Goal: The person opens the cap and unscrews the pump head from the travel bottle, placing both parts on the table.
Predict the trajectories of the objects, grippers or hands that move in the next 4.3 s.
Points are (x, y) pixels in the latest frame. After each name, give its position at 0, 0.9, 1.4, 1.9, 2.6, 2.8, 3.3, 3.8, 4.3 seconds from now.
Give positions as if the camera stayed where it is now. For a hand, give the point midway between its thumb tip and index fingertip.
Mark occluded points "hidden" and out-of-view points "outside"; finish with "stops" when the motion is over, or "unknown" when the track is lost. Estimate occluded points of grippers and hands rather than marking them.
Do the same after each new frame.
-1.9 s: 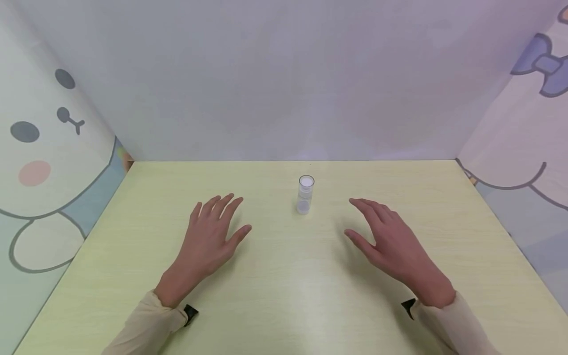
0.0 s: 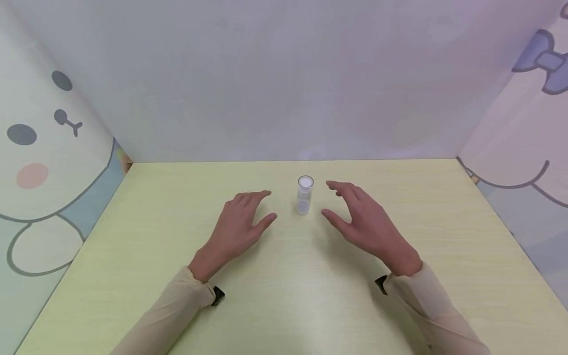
clear travel bottle body: (304, 204) (304, 204) (304, 204) (304, 204) (303, 204) (302, 203) (302, 204) (298, 205) (293, 209)
clear plastic cap: (305, 185) (305, 185) (305, 185) (305, 185) (305, 185) (304, 185) (305, 185) (312, 188) (314, 194)
left hand: (271, 206) (285, 204) (292, 203) (298, 202) (301, 201) (301, 200) (300, 201) (300, 203) (300, 208)
right hand: (328, 201) (318, 192) (314, 188) (310, 186) (305, 187) (304, 188) (305, 188) (314, 188) (320, 194)

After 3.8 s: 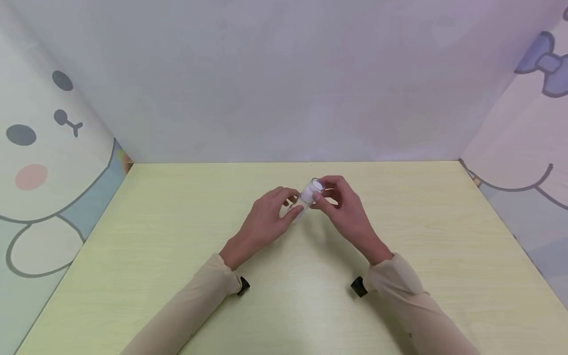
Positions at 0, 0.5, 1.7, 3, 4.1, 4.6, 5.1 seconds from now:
clear travel bottle body: (300, 207) (294, 211) (295, 219) stops
white pump head: (311, 192) (314, 198) (319, 208) (317, 215) stops
clear plastic cap: (313, 190) (315, 197) (321, 207) (320, 215) stops
left hand: (302, 205) (301, 210) (302, 221) stops
right hand: (316, 190) (322, 196) (314, 212) (310, 220) (311, 221) (310, 222) (317, 220)

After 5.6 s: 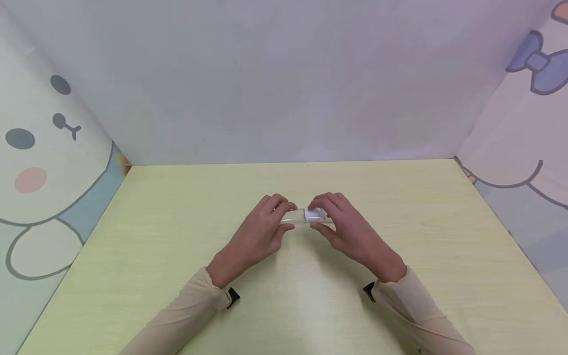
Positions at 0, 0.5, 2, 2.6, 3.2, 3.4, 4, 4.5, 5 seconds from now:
white pump head: (314, 215) (313, 213) (313, 212) (314, 213) (314, 214) (315, 214) (315, 211) (314, 207) (315, 202)
clear plastic cap: (321, 215) (327, 214) (351, 217) (353, 225) (356, 226) stops
right hand: (312, 221) (317, 218) (346, 220) (350, 229) (353, 232) (353, 232) (350, 224) (347, 217) (338, 218)

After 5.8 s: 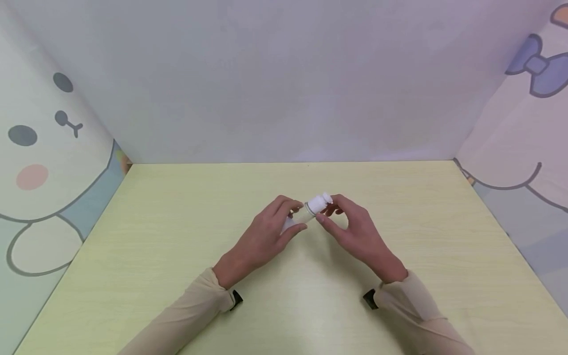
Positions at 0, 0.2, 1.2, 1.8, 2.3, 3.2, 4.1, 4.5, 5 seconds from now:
clear travel bottle body: (297, 218) (297, 218) (297, 225) (295, 229) (294, 231) (292, 236) stops
white pump head: (319, 203) (319, 203) (315, 210) (312, 217) (310, 222) (312, 224) (311, 225) (315, 228) (315, 230)
left hand: (303, 220) (304, 221) (303, 227) (304, 233) (303, 236) stops
right hand: (321, 214) (320, 213) (312, 217) (309, 222) (308, 228) (305, 231) (306, 229) (307, 231) (308, 234)

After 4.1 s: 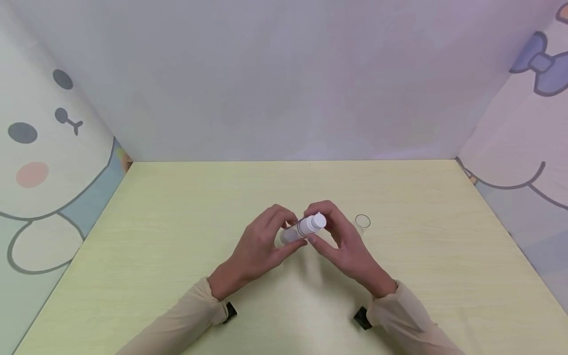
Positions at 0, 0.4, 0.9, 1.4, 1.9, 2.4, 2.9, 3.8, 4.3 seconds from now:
left hand: (301, 236) (301, 235) (300, 235) (299, 235) (298, 235) (298, 234) (295, 231) (289, 233) (288, 235)

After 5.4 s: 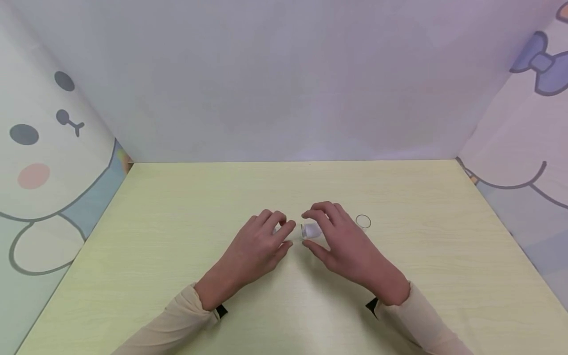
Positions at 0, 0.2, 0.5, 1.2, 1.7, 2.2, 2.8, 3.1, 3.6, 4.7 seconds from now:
clear travel bottle body: (289, 232) (289, 231) (290, 233) (286, 239) (296, 243) (291, 246) (292, 244) (290, 244) (290, 242) (279, 236)
white pump head: (313, 231) (314, 229) (315, 228) (314, 223) (314, 218) (305, 231) (312, 230) (310, 228) (310, 222) (314, 222)
left hand: (291, 237) (291, 237) (292, 237) (296, 242) (302, 244) (297, 248) (300, 248) (297, 246) (294, 246) (281, 241)
right hand: (306, 234) (308, 230) (308, 231) (311, 223) (310, 226) (304, 232) (307, 234) (306, 232) (307, 227) (312, 227)

